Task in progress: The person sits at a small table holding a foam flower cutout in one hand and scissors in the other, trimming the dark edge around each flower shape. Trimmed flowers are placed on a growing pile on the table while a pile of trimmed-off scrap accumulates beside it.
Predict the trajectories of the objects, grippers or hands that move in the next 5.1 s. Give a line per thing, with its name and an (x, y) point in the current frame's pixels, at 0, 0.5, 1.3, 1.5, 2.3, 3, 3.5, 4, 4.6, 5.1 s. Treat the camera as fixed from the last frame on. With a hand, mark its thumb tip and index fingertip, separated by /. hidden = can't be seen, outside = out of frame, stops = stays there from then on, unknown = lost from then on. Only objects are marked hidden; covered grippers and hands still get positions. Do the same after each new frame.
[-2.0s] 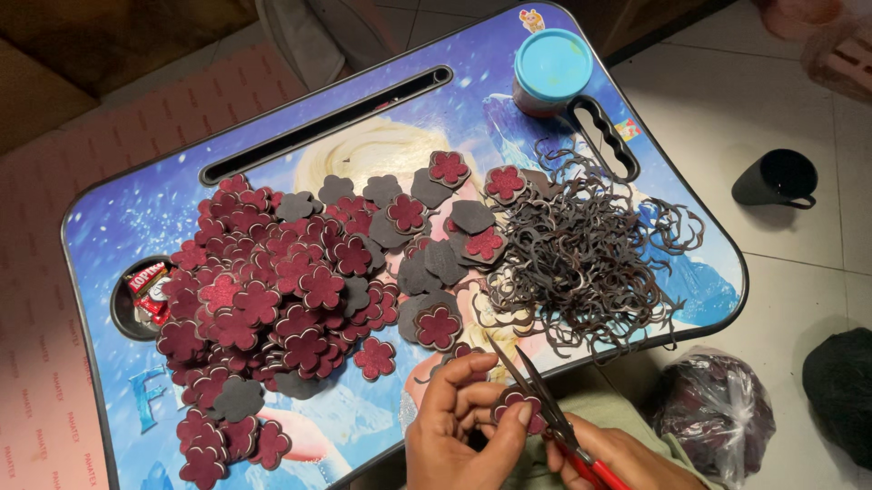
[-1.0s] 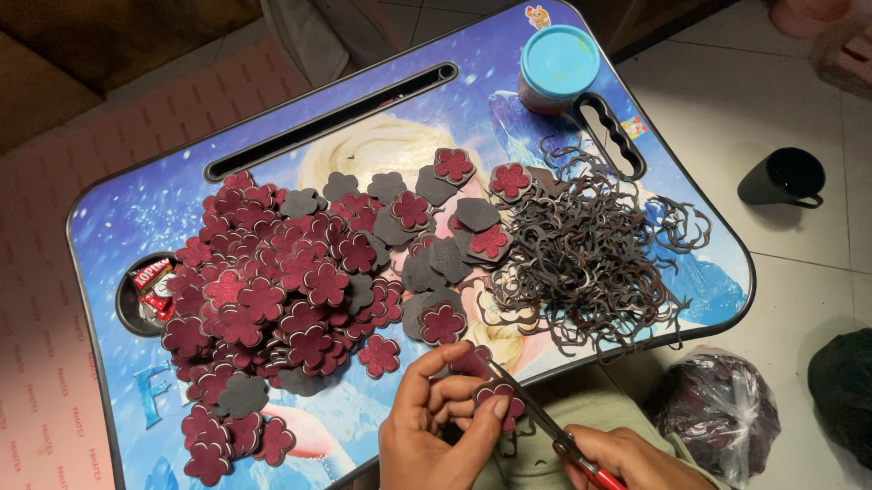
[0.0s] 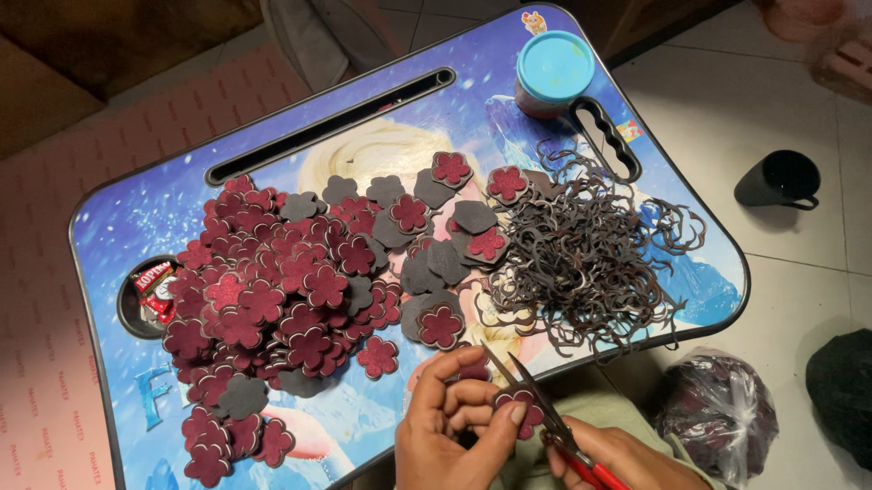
red-handled scissors: (556, 426) (565, 425) (559, 427) (559, 431) (555, 426) (557, 441) (557, 448) (552, 436) (563, 422) (563, 423)
maroon foam flower cutout: (519, 411) (532, 414) (515, 412) (510, 409) (515, 418) (498, 411) (493, 409) (506, 411) (535, 411) (535, 412)
left hand: (512, 409)/(476, 350) (530, 414)/(497, 363) (511, 407)/(476, 355) (506, 403)/(469, 349) (524, 419)/(477, 341) (500, 414)/(450, 334) (487, 409)/(438, 338) (502, 412)/(458, 341) (535, 416)/(497, 359) (537, 414)/(497, 355)
right hand: outside/(531, 434) (567, 478)/(534, 417) outside/(572, 468) outside/(578, 472) outside/(535, 434) outside/(581, 482) outside/(578, 475) outside/(551, 460) (561, 469)/(529, 411) (563, 471)/(530, 408)

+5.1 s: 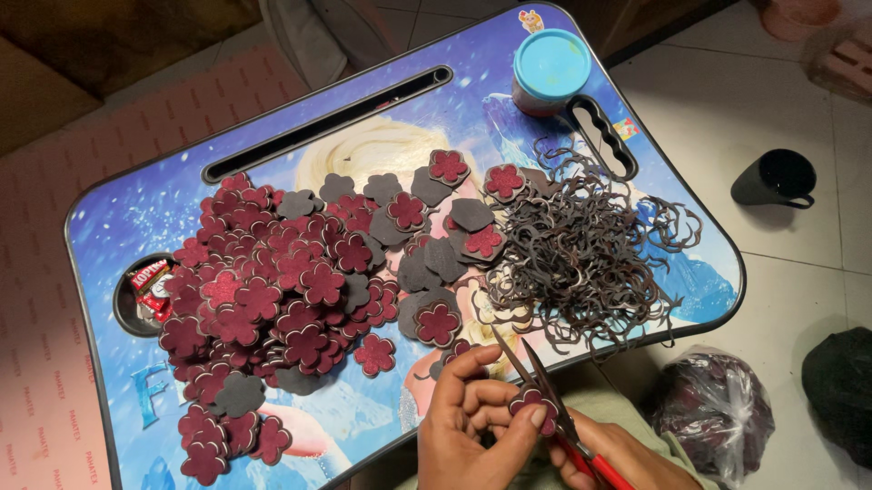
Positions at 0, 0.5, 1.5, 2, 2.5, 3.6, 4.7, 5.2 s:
red-handled scissors: (561, 422) (558, 422) (554, 370) (562, 374) (564, 381) (568, 380) (560, 394) (557, 395)
maroon foam flower cutout: (533, 411) (522, 407) (512, 351) (525, 364) (529, 369) (539, 371) (514, 375) (506, 371)
left hand: (534, 413)/(495, 354) (521, 412)/(478, 349) (505, 354)/(498, 324) (517, 364)/(498, 327) (521, 372)/(500, 331) (536, 377)/(512, 343) (509, 379)/(488, 334) (509, 368)/(480, 324)
right hand: (561, 470)/(528, 407) outside/(524, 410) (554, 414)/(528, 385) (561, 418)/(531, 366) (569, 426)/(542, 374) (565, 422)/(541, 375) (568, 441)/(548, 423) (564, 432)/(548, 427)

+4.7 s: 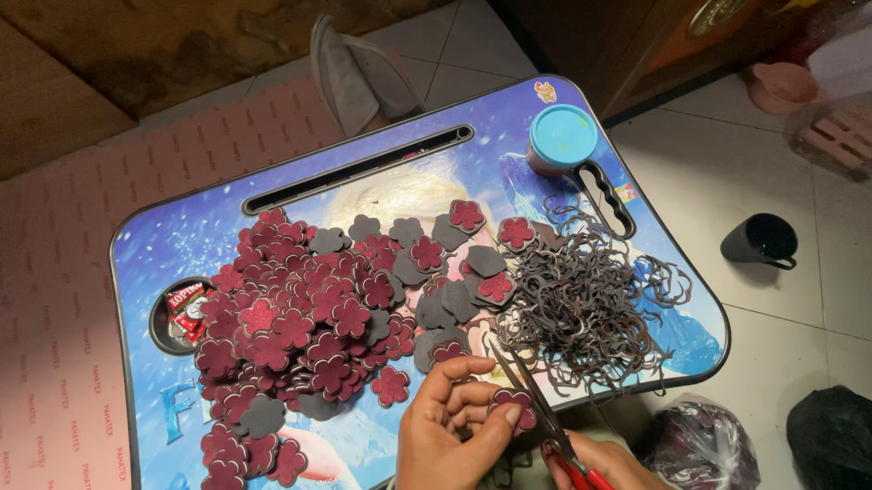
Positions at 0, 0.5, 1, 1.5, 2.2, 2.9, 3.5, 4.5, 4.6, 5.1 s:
red-handled scissors: (555, 431) (552, 432) (552, 428) (552, 428) (548, 439) (547, 446) (559, 428) (558, 424) (558, 424) (570, 410)
maroon foam flower cutout: (512, 410) (505, 405) (517, 413) (518, 415) (503, 408) (494, 405) (531, 416) (532, 417) (530, 416) (469, 399)
left hand: (508, 413)/(489, 367) (508, 402)/(481, 357) (520, 411)/(494, 364) (522, 414)/(495, 360) (500, 409)/(459, 341) (491, 406)/(448, 345) (525, 416)/(496, 363) (531, 419)/(519, 392) (529, 418)/(520, 393) (484, 390)/(481, 360)
right hand: (561, 479)/(541, 460) (557, 470)/(541, 464) (554, 478)/(526, 422) (555, 476)/(533, 429) outside/(542, 462) outside/(562, 483) (557, 473)/(529, 433) (560, 480)/(530, 432) (562, 485)/(531, 439) (606, 471)/(557, 424)

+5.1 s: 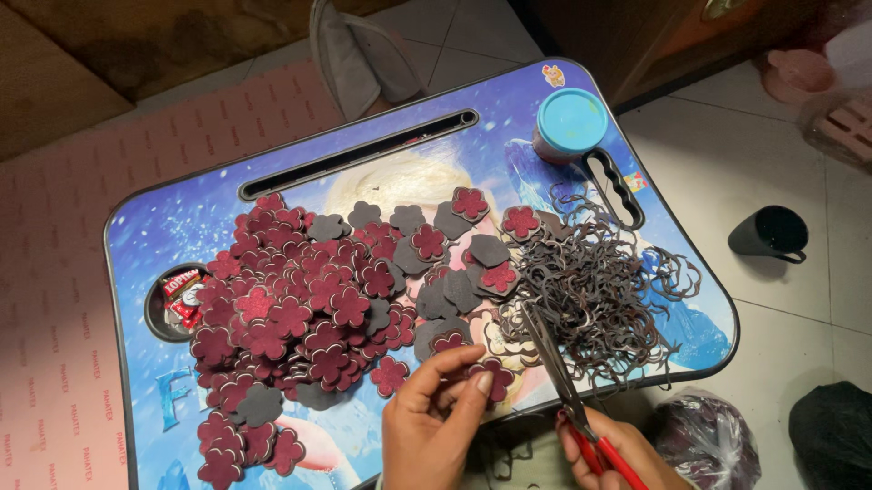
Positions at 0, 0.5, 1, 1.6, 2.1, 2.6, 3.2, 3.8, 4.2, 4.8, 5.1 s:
red-handled scissors: (571, 403) (573, 401) (557, 408) (559, 415) (561, 421) (564, 426) (558, 432) (555, 431) (555, 434) (553, 438) (559, 431)
maroon foam flower cutout: (470, 391) (329, 292) stops
maroon foam flower cutout: (493, 378) (493, 378) (482, 390) (522, 397) (526, 403) (526, 406) (513, 399) (518, 404) (515, 401) (508, 396) (527, 409)
left hand: (486, 382)/(483, 352) (423, 346)/(402, 317) (487, 394)/(481, 380) (529, 401)/(511, 371) (531, 410)/(512, 375) (532, 413)/(513, 376) (514, 408)/(494, 371) (517, 411)/(497, 371) (513, 409)/(491, 365) (503, 404)/(480, 360) (519, 414)/(503, 375)
right hand: (607, 464)/(558, 417) (606, 457)/(563, 424) (565, 463)/(556, 448) (554, 451)/(540, 440) (559, 454)/(537, 441) (559, 457)/(535, 430) (559, 484)/(557, 477) (557, 486)/(542, 466) (560, 487)/(552, 473) outside/(568, 483) outside/(535, 457)

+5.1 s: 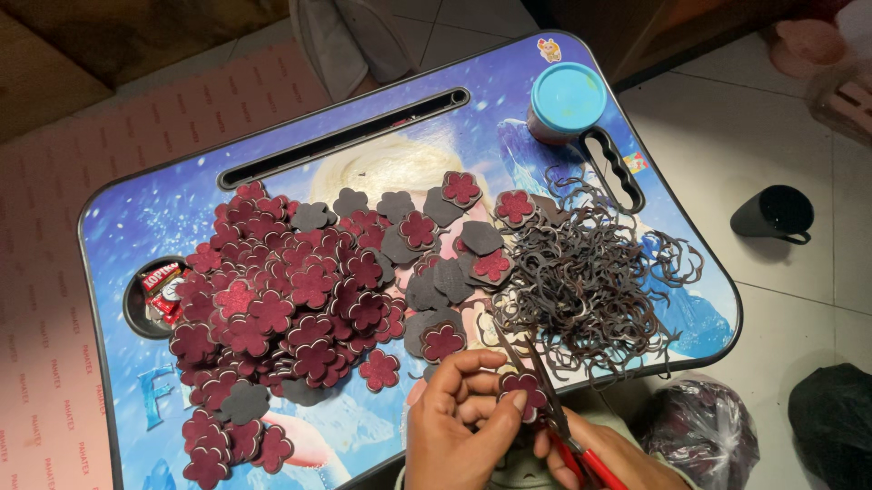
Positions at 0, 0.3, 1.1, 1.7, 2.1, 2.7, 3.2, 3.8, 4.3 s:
maroon foam flower cutout: (523, 395) (528, 400) (529, 401) (512, 395) (510, 392) (517, 395) (512, 396) (503, 390) (506, 389)
left hand: (515, 399)/(500, 360) (526, 405)/(514, 370) (525, 406)/(516, 374) (508, 399)/(500, 363) (511, 393)/(490, 350) (518, 396)/(498, 354) (512, 396)/(490, 352) (501, 391)/(474, 347) (502, 394)/(478, 348)
right hand: (556, 477)/(532, 439) (556, 469)/(535, 427) (559, 460)/(537, 417) (562, 477)/(543, 445) (558, 478)/(556, 466) outside/(537, 437) (566, 481)/(545, 450) outside/(559, 470) outside/(555, 462)

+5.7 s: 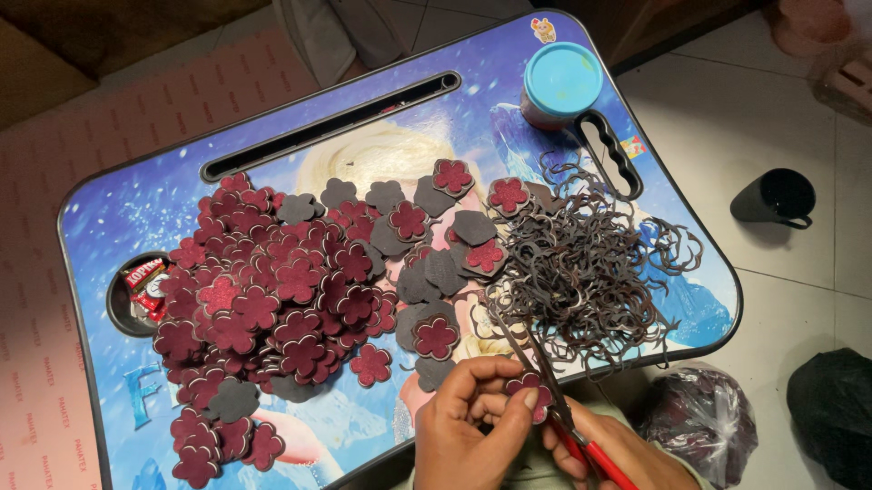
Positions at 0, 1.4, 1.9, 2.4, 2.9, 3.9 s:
maroon foam flower cutout: (529, 396) (502, 381) (512, 393) (508, 391) (499, 385) (504, 384)
left hand: (528, 397)/(515, 366) (511, 385)/(487, 340) (523, 397)/(499, 359) (519, 398)/(493, 359) (505, 391)/(479, 355) (506, 390)/(482, 356)
right hand: (576, 483)/(535, 400) (560, 465)/(539, 429) (562, 484)/(533, 433) (565, 483)/(541, 443) (567, 481)/(554, 454) outside/(542, 415)

